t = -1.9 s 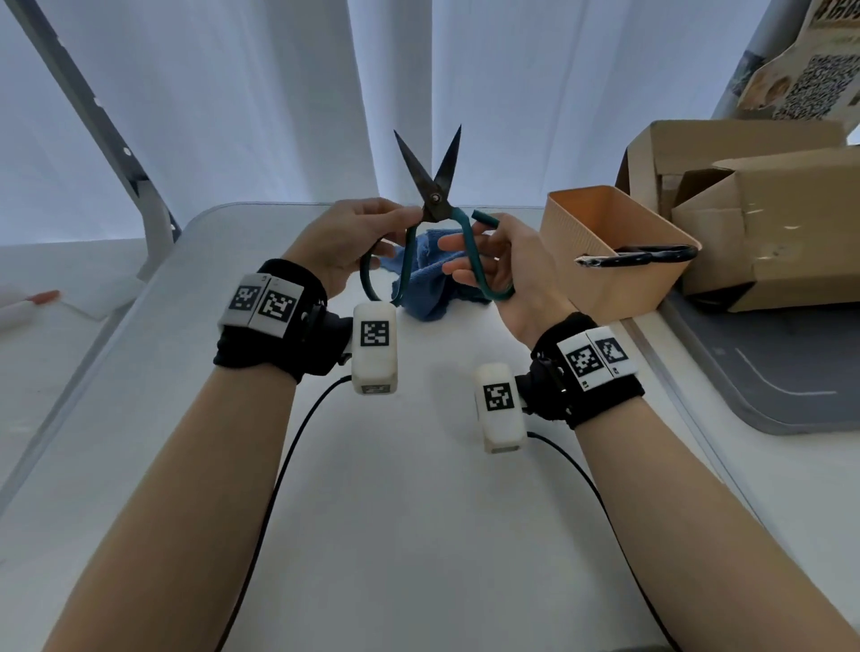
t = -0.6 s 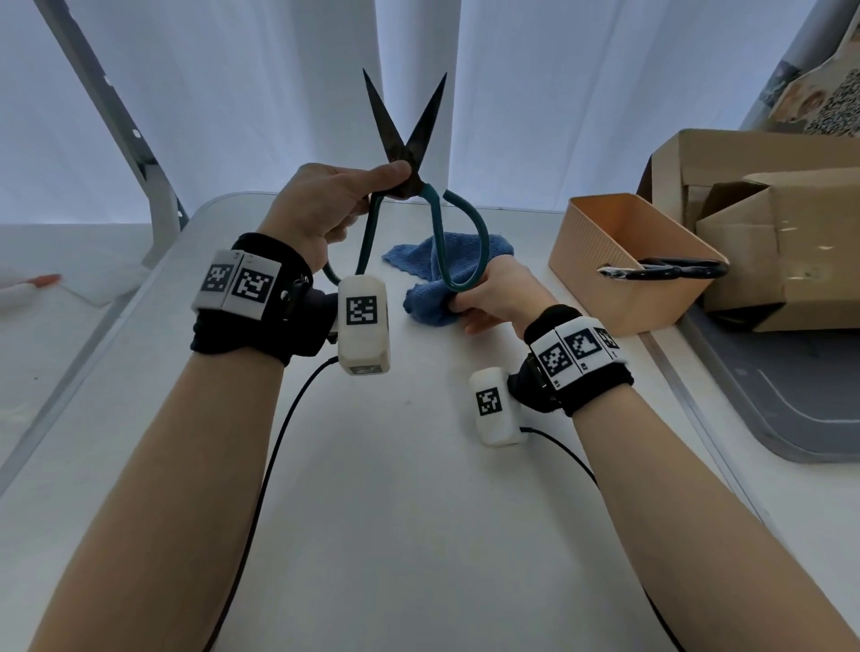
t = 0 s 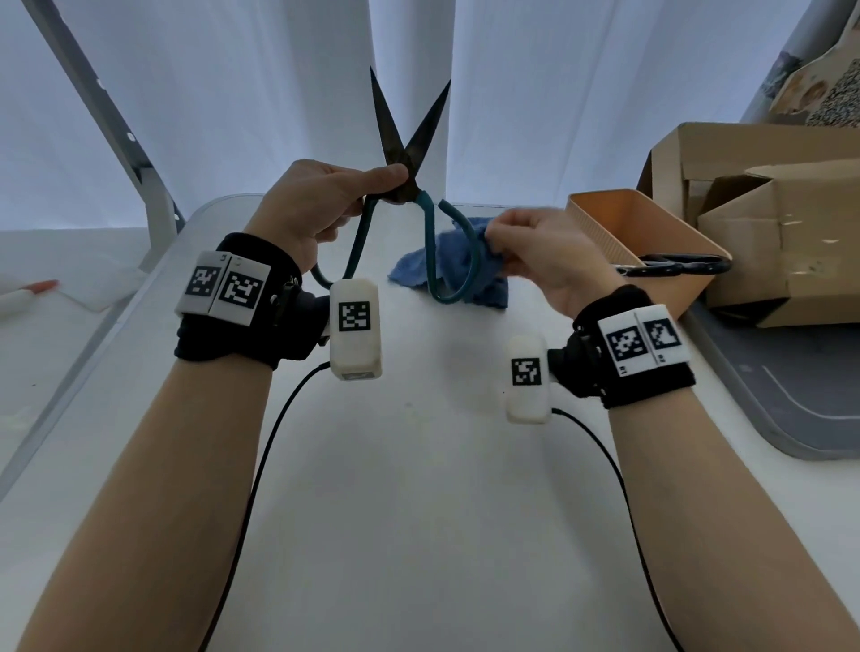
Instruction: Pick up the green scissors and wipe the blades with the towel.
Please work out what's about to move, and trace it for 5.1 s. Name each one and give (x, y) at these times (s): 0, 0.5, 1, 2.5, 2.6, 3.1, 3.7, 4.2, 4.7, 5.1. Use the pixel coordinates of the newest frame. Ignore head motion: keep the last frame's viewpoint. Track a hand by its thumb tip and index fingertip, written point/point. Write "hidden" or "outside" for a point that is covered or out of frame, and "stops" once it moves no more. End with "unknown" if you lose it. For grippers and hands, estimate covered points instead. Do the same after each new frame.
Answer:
green-handled scissors: (400, 185) (414, 198) (422, 196) (441, 196) (441, 197) (456, 192) (472, 153) (451, 153) (442, 151) (441, 149)
blue towel: (457, 266) (454, 243) (452, 240) (455, 245) (455, 244) (460, 244) (465, 229) stops
left hand: (409, 161)/(399, 188) (419, 169)/(407, 200) (424, 162)/(413, 188) (447, 169)/(435, 188) (445, 170)/(435, 187) (439, 197)/(424, 182) (423, 145)/(407, 156) (437, 133)/(445, 156) (424, 128)/(432, 148) (424, 125)/(433, 139)
right hand: (489, 239)/(486, 240) (466, 193)/(455, 180) (437, 169)/(433, 191) (469, 177)/(455, 166) (461, 179)/(453, 167) (479, 149)/(469, 163) (505, 129)/(502, 133) (481, 138)/(481, 133) (462, 149)/(462, 145) (461, 152)/(468, 151)

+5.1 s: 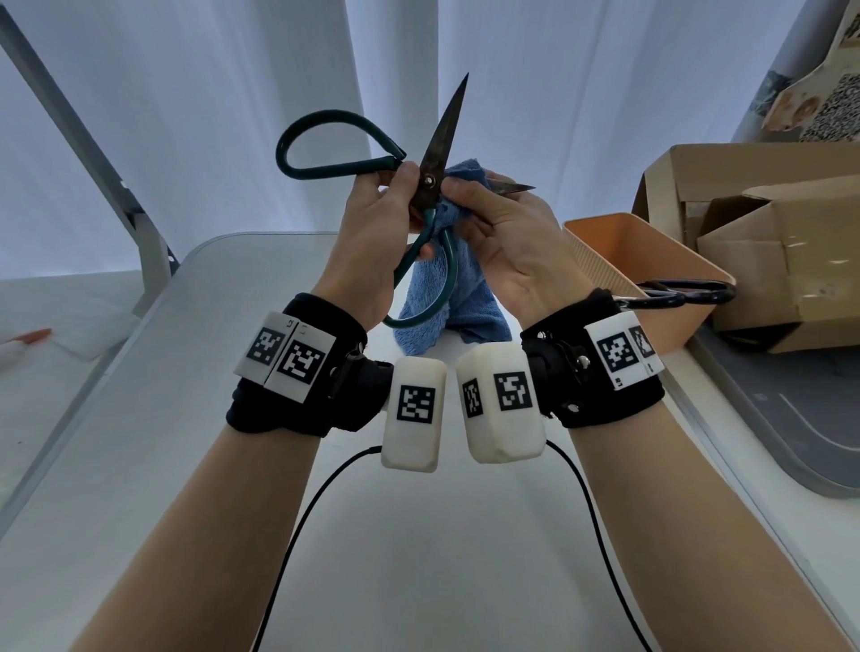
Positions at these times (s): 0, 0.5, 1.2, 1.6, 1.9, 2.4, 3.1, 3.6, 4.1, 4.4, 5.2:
green-handled scissors: (427, 188) (430, 188) (426, 192) (426, 189) (412, 189) (400, 183) (422, 196) (400, 185) (376, 179) (395, 202) (417, 220)
blue towel: (451, 272) (453, 274) (449, 276) (449, 277) (443, 274) (438, 271) (442, 270) (438, 270) (477, 254) (484, 258) (451, 301)
left hand: (409, 165)/(420, 178) (411, 167)/(425, 181) (407, 169)/(420, 182) (406, 167)/(421, 180) (390, 168)/(404, 178) (376, 170)/(390, 178) (405, 173)/(418, 187) (377, 156)/(392, 170) (356, 149)/(369, 165) (383, 166)/(385, 184) (417, 181)/(415, 201)
right hand: (448, 190)/(457, 186) (449, 189)/(453, 181) (444, 196)/(442, 188) (445, 193)/(444, 186) (448, 198)/(451, 191) (451, 237)/(426, 195) (444, 203)/(447, 193) (442, 200)/(453, 197) (518, 184)/(508, 178) (475, 198)/(486, 216) (427, 235)/(421, 246)

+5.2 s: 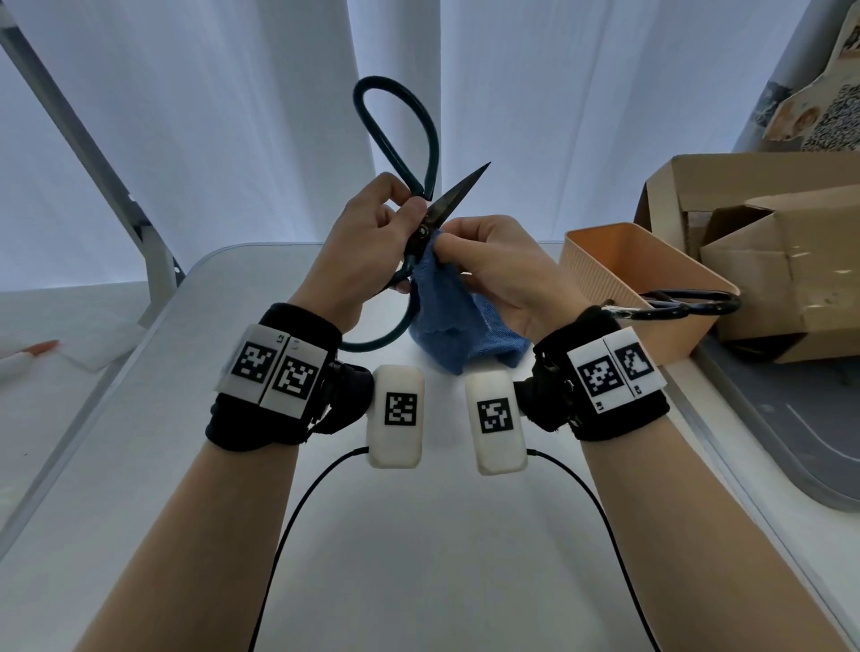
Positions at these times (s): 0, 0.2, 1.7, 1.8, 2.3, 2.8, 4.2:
green-handled scissors: (421, 233) (417, 224) (420, 236) (420, 232) (420, 234) (415, 217) (381, 203)
left hand: (421, 195)/(418, 214) (416, 191)/(417, 212) (415, 198)/(416, 213) (416, 195)/(418, 213) (422, 198)/(420, 214) (413, 210)/(414, 202) (368, 192)/(367, 183)
right hand: (430, 248)/(425, 258) (423, 240)/(425, 253) (429, 254)/(422, 256) (427, 251)/(424, 255) (424, 247)/(426, 252) (429, 234)/(440, 212) (473, 255)/(475, 217)

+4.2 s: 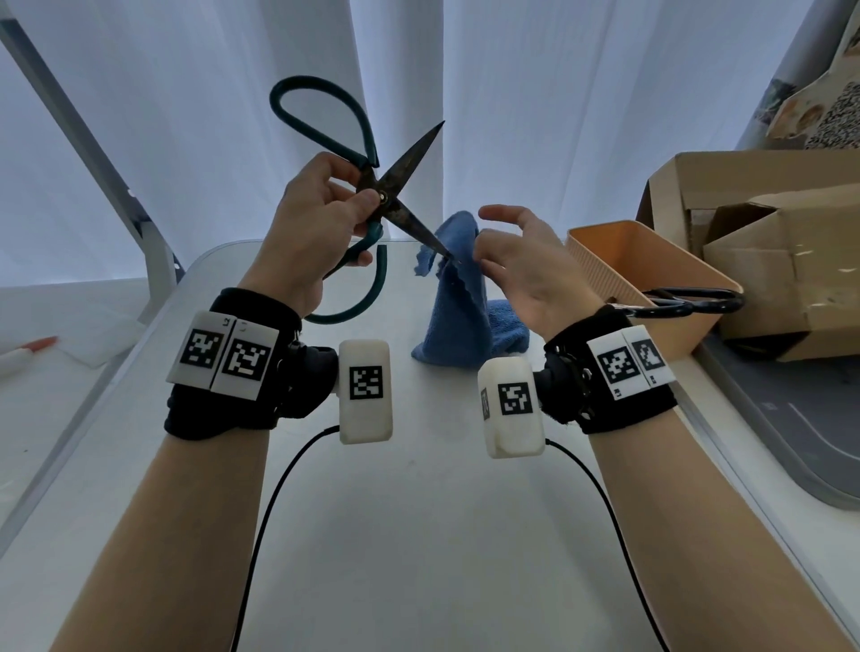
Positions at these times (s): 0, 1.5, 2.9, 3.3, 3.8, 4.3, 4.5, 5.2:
green-handled scissors: (383, 199) (401, 213) (419, 223) (426, 231) (427, 227) (432, 226) (429, 229) (413, 234)
blue towel: (461, 298) (487, 293) (456, 305) (458, 312) (456, 310) (460, 310) (457, 313) (461, 302)
left hand: (370, 188)/(369, 179) (393, 202)/(391, 193) (417, 214)/(416, 206) (417, 222)/(416, 213) (421, 217)/(421, 211) (427, 220)/(426, 216) (424, 223)/(419, 215) (407, 226)/(405, 226)
right hand: (476, 252)/(477, 214) (501, 219)/(495, 215) (426, 242)/(445, 224) (439, 265)/(440, 222) (428, 257)/(441, 225) (421, 253)/(429, 229) (429, 255)/(426, 235) (459, 219)/(459, 220)

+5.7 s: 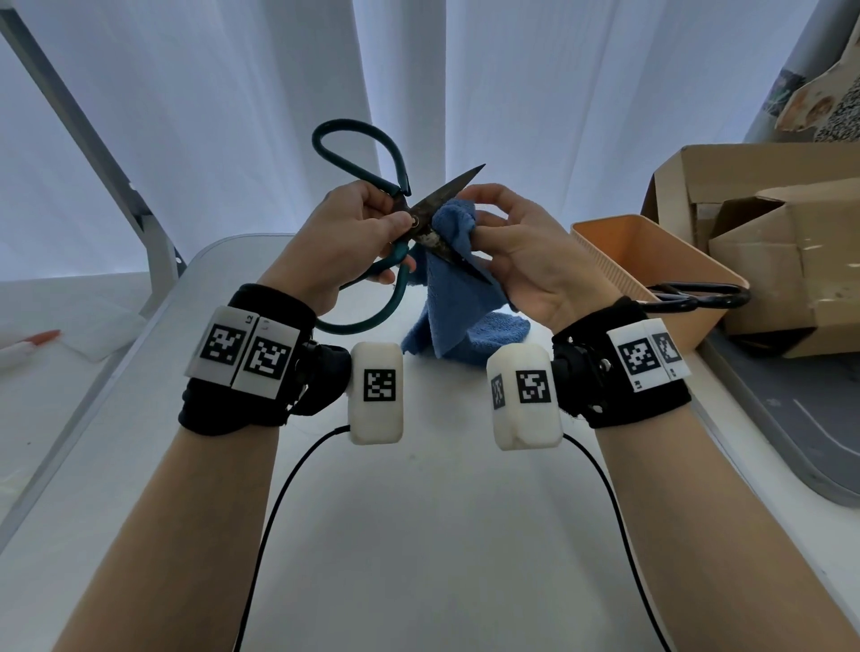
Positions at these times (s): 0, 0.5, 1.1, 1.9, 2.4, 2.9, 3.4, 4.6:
green-handled scissors: (413, 223) (419, 221) (431, 225) (425, 226) stops
left hand: (404, 215)/(401, 213) (416, 214)/(412, 210) (428, 218)/(422, 213) (421, 217)/(414, 212) stops
right hand: (458, 239)/(459, 202) (436, 231)/(428, 248) (439, 254)/(431, 252) (435, 256)/(426, 255) (435, 254)/(422, 255) (429, 249)/(429, 257) (425, 250)/(432, 262) (425, 246)/(436, 265)

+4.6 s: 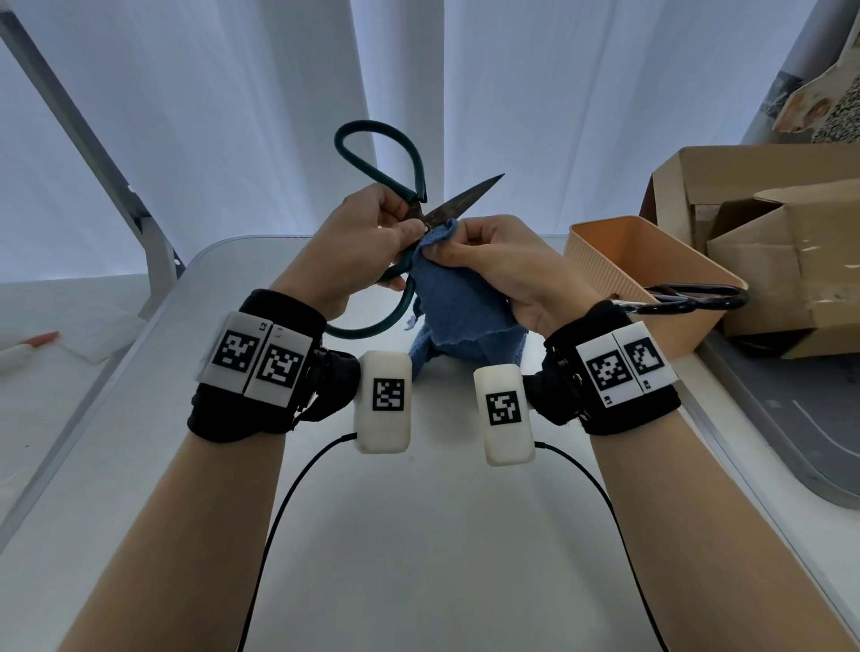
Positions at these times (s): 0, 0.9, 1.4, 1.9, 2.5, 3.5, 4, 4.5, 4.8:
green-handled scissors: (422, 224) (424, 233) (424, 234) (425, 229) (422, 235) (419, 232) (415, 232) (410, 234) (404, 230)
left hand: (417, 218)/(415, 216) (421, 224)/(414, 219) (421, 225)/(413, 218) (421, 221)/(415, 216) (417, 225)/(412, 219) (415, 224)/(410, 217) (410, 224)/(404, 218) (406, 225)/(399, 220) (398, 221)/(393, 215)
right hand: (424, 248)/(435, 267) (435, 259)/(421, 257) (437, 259)/(421, 254) (429, 256)/(429, 265) (431, 264)/(423, 268) (423, 259)/(434, 268) (424, 261)/(429, 272) (433, 269)/(425, 269) (420, 257)/(435, 273)

